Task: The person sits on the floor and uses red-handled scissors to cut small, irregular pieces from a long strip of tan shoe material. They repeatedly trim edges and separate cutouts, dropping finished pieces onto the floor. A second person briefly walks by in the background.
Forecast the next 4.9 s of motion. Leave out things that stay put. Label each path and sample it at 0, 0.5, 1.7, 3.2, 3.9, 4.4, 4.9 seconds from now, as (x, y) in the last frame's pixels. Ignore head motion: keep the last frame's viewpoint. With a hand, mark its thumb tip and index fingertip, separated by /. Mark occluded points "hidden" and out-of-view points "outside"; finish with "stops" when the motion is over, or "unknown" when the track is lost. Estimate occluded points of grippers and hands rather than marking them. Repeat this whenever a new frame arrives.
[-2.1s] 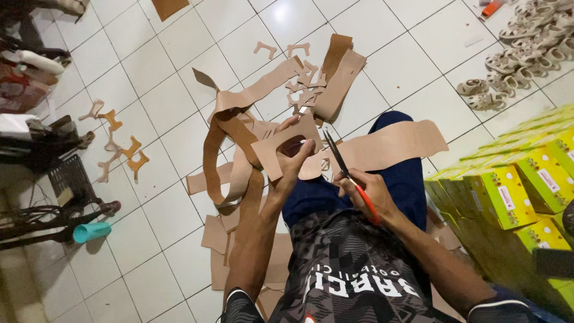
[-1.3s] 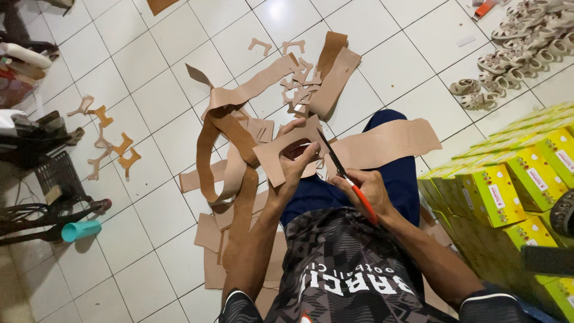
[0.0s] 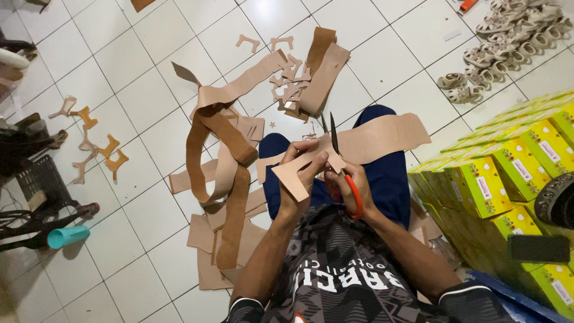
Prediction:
red-handled scissors: (340, 162) (339, 166) (338, 171) (299, 174) (304, 174) (301, 165) (321, 156)
tan U-shaped cutout: (305, 158) (297, 151) (302, 124) (272, 139) (279, 153) (290, 165) (317, 164)
left hand: (323, 155)/(318, 144) (317, 156)/(311, 138) (313, 150)/(298, 121) (272, 147)/(268, 131) (268, 143)/(259, 129) (280, 150)/(277, 138) (306, 152)/(303, 140)
right hand: (330, 171)/(326, 174) (332, 173)/(331, 180) (330, 178)/(325, 181) (293, 183)/(290, 187) (295, 182)/(294, 191) (292, 175)/(289, 178) (310, 169)/(309, 174)

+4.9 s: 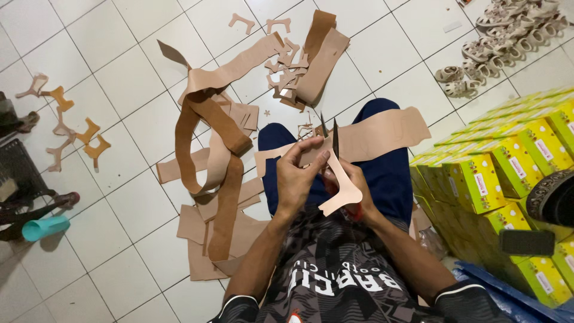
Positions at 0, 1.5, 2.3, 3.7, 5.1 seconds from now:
red-handled scissors: (337, 156) (352, 163) (355, 160) (362, 156) (354, 200)
tan U-shaped cutout: (336, 167) (281, 124) (306, 136) (318, 152) (305, 116)
left hand: (326, 153)/(321, 140) (294, 124)/(289, 118) (333, 134)/(325, 123) (342, 139)/(339, 128) (331, 164)/(324, 171)
right hand: (325, 170)/(323, 175) (346, 169)/(343, 178) (347, 164)/(338, 166) (356, 161)/(347, 170) (352, 211)/(347, 208)

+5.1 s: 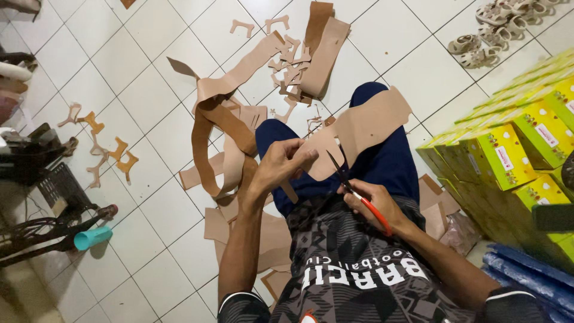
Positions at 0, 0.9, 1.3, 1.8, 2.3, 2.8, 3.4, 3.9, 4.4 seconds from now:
red-handled scissors: (347, 185) (356, 165) (357, 156) (349, 150) (360, 150) (343, 155) (346, 158) (347, 150) (347, 150)
long tan material strip: (357, 130) (368, 125) (372, 122) stops
tan U-shaped cutout: hidden hidden (289, 113) (280, 96) (286, 94) (310, 90) (315, 94) (337, 107) (328, 113)
left hand: (314, 151)/(311, 159) (305, 156)/(303, 162) (299, 126)/(300, 119) (304, 111)/(300, 99) (303, 111)/(292, 96) (307, 119)/(299, 94) (307, 119)/(304, 98) (321, 128)/(318, 111) (317, 130)/(317, 117)
right hand: (345, 196)/(341, 194) (346, 173)/(351, 171) (351, 159)/(352, 161) (346, 155)/(337, 159) (352, 156)/(352, 165) (336, 164)/(330, 157) (337, 165)/(338, 166) (337, 159)/(328, 159) (339, 160)/(336, 171)

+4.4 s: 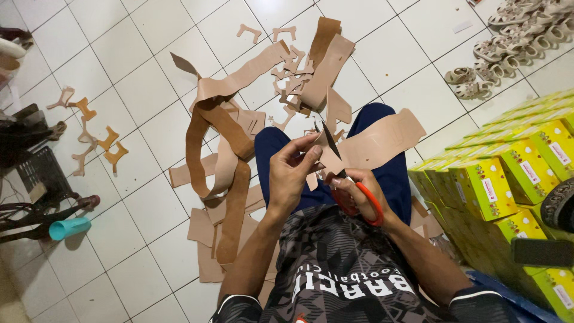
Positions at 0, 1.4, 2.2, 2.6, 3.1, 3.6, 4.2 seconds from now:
tan U-shaped cutout: (330, 134) (322, 128) (325, 136) (325, 135) (328, 145) (328, 160) (338, 166)
left hand: (318, 149)/(319, 136) (320, 151)/(317, 139) (322, 150)/(319, 129) (325, 150)/(318, 127) (322, 151)/(318, 133) (316, 142)/(302, 116) (318, 150)/(317, 136)
right hand: (336, 180)/(332, 190) (332, 177)/(323, 180) (330, 178)/(323, 180) (333, 179)/(332, 188) (335, 177)/(325, 171) (332, 181)/(330, 183) (340, 175)/(325, 178)

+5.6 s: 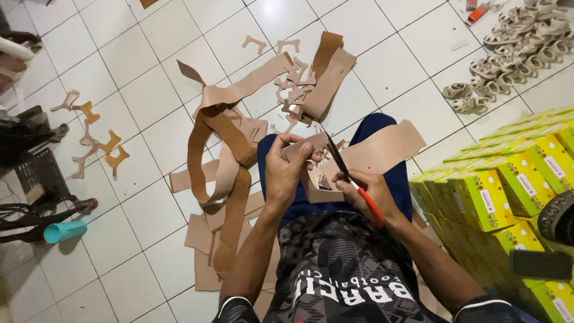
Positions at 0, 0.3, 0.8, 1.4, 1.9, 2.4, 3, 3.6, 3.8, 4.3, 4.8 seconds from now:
red-handled scissors: (347, 177) (347, 177) (348, 175) (350, 164) (369, 153) (337, 178) (338, 179) (344, 176) (345, 175) (341, 171) (345, 171)
tan U-shaped cutout: (304, 170) (306, 172) (303, 168) (332, 182) (305, 180) (277, 139) (283, 145) (304, 161) (304, 164) (307, 168) (308, 170)
left hand: (308, 145)/(303, 141) (310, 146)/(305, 142) (321, 152)/(318, 144) (330, 158)/(325, 156) (328, 171)/(327, 157) (307, 144)/(291, 118) (314, 150)/(299, 123) (321, 158)/(316, 148) (326, 160)/(321, 151) (324, 161)/(318, 153) (330, 166)/(324, 156)
right hand: (340, 184)/(337, 184) (341, 182)/(342, 192) (343, 187)/(338, 178) (352, 171)/(332, 175) (348, 163)/(350, 158) (332, 186)/(326, 182) (329, 186)/(326, 182) (334, 186)/(327, 189) (337, 185)/(326, 185) (333, 183)/(327, 189) (337, 181)/(333, 183)

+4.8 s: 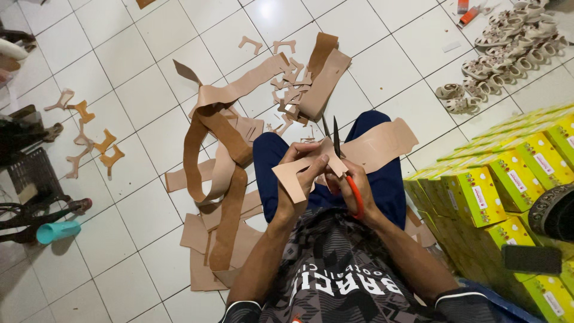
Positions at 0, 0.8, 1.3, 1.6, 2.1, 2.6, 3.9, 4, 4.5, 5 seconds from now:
red-handled scissors: (340, 163) (337, 171) (338, 170) (338, 172) (338, 170) (335, 175) (337, 164) (336, 165) (337, 167) (339, 173)
tan U-shaped cutout: (303, 161) (293, 142) (303, 123) (311, 122) (316, 128) (316, 138) (332, 168) (333, 169) (334, 175) (311, 167)
left hand: (325, 158)/(319, 148) (318, 154)/(315, 145) (317, 153)/(307, 131) (315, 153)/(305, 126) (317, 150)/(313, 135) (318, 147)/(308, 132) (320, 153)/(315, 140) (322, 153)/(315, 140) (324, 157)/(319, 140) (312, 158)/(305, 135)
right hand: (332, 173)/(328, 176) (330, 177)/(324, 176) (331, 177)/(323, 180) (331, 181)/(327, 186) (331, 179)/(322, 180) (329, 183)/(327, 192) (327, 175)/(319, 177) (327, 176)/(319, 179) (330, 173)/(323, 169) (334, 180)/(330, 185)

